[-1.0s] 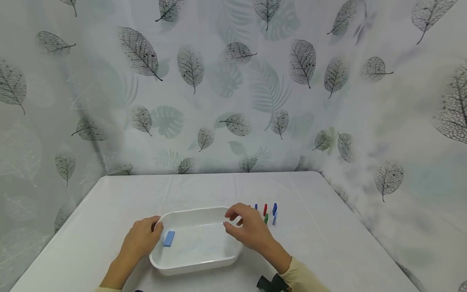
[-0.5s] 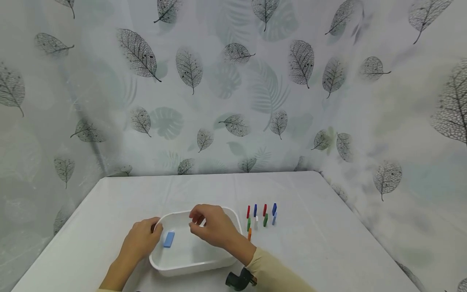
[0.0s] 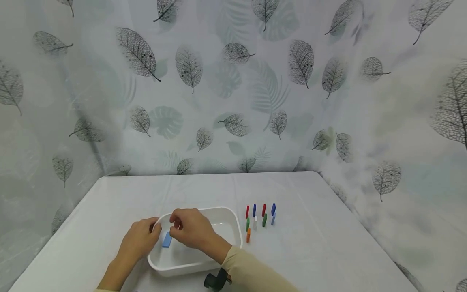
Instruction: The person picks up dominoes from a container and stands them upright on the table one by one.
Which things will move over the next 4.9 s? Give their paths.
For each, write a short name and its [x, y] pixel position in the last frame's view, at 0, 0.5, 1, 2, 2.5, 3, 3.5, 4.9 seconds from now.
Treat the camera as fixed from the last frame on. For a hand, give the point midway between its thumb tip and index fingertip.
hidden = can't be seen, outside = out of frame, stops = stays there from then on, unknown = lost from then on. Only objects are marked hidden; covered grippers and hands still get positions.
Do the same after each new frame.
light blue domino: [167, 240] [167, 240] hidden hidden [171, 236] [178, 229] [187, 222] [229, 214]
right hand: [174, 227] [167, 230] [167, 242] [175, 242] [173, 239] [179, 230] [186, 222] [229, 215]

